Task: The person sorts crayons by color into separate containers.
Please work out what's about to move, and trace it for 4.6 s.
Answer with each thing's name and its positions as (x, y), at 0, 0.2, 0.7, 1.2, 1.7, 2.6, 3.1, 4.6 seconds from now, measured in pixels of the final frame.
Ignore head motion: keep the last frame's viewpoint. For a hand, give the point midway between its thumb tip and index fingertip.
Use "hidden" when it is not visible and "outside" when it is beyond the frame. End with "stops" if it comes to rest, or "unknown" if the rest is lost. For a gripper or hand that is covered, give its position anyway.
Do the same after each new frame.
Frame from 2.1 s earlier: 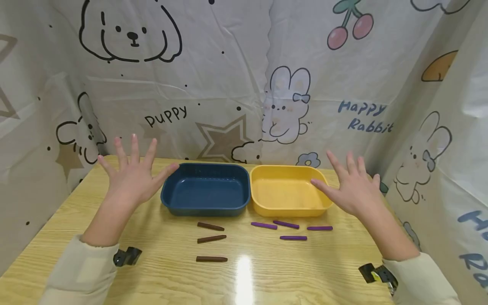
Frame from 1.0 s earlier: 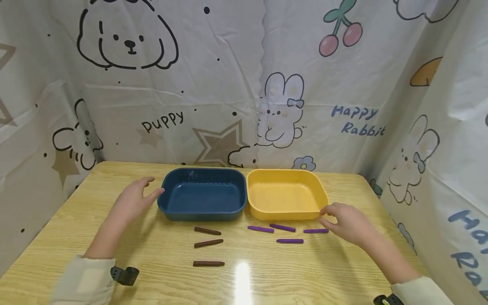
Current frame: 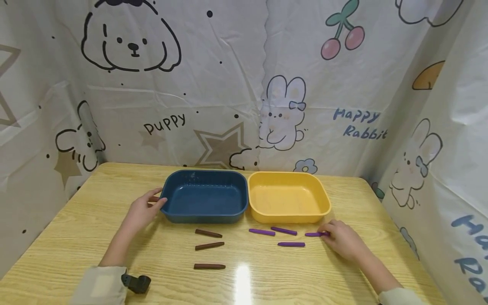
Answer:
purple crayon: (318, 235) (317, 234) (315, 230) (301, 223) (285, 212) (253, 199) (238, 198) (216, 208)
right hand: (317, 234) (316, 233) (316, 230) (303, 224) (286, 215) (256, 202) (241, 201) (218, 201)

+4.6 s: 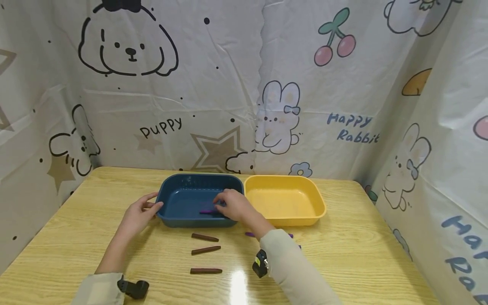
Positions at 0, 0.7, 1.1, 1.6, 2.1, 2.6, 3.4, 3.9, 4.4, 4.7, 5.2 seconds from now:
purple crayon: (287, 247) (287, 247) (287, 247) (287, 247) (287, 247) (287, 248) (284, 245) (280, 239) (272, 232) (268, 223) (258, 213)
right hand: (215, 204) (235, 202) (250, 210) (272, 226) (282, 238) (285, 245) (282, 244) (277, 238) (270, 231) (266, 224) (256, 215)

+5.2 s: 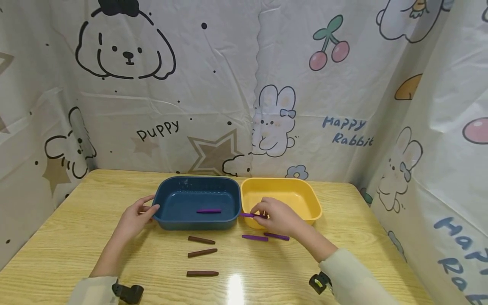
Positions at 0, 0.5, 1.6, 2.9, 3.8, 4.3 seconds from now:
purple crayon: (254, 215) (240, 211) (222, 206) (214, 217) stops
right hand: (252, 217) (239, 213) (222, 206) (217, 201) (242, 204) (261, 215)

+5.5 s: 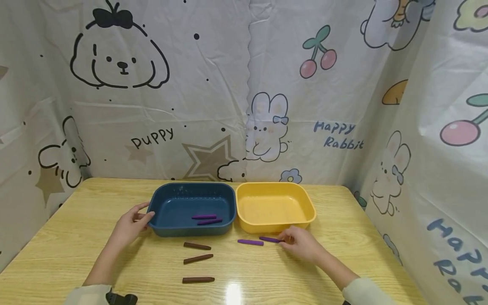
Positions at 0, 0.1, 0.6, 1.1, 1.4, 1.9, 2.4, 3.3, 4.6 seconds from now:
purple crayon: (272, 240) (272, 240) (272, 241) (272, 240) (272, 241) (272, 241) (273, 241) (264, 235) (246, 214)
right hand: (277, 240) (277, 240) (276, 241) (274, 241) (272, 240) (272, 241) (272, 240) (266, 234) (247, 215)

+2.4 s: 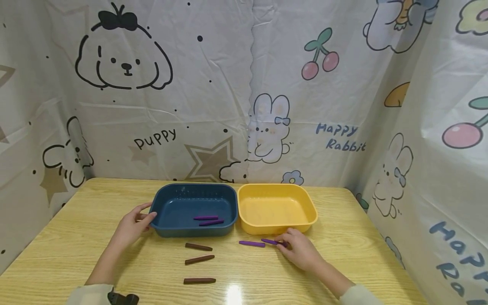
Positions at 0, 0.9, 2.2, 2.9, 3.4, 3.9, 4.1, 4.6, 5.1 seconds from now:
purple crayon: (274, 242) (266, 235) (248, 215) (236, 209) (230, 208) (225, 205) (222, 203) (215, 200) (212, 203)
right hand: (274, 241) (267, 235) (249, 215) (237, 210) (233, 208) (226, 205) (224, 204) (218, 202) (215, 203)

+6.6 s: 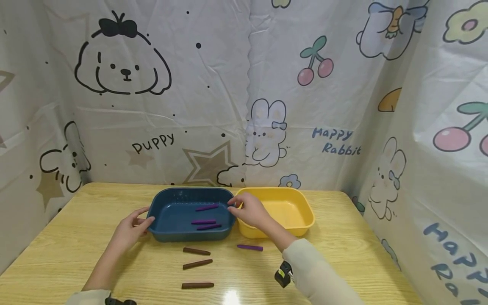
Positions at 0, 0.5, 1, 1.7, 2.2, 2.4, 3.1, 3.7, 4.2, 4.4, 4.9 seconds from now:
purple crayon: (250, 247) (250, 247) (250, 247) (250, 247) (250, 247) (250, 247) (251, 247) (252, 241) (252, 229) (250, 224) (244, 217)
right hand: (228, 206) (242, 218) (252, 237) (256, 245) (253, 246) (252, 246) (252, 246) (254, 241) (254, 230) (252, 226) (246, 218)

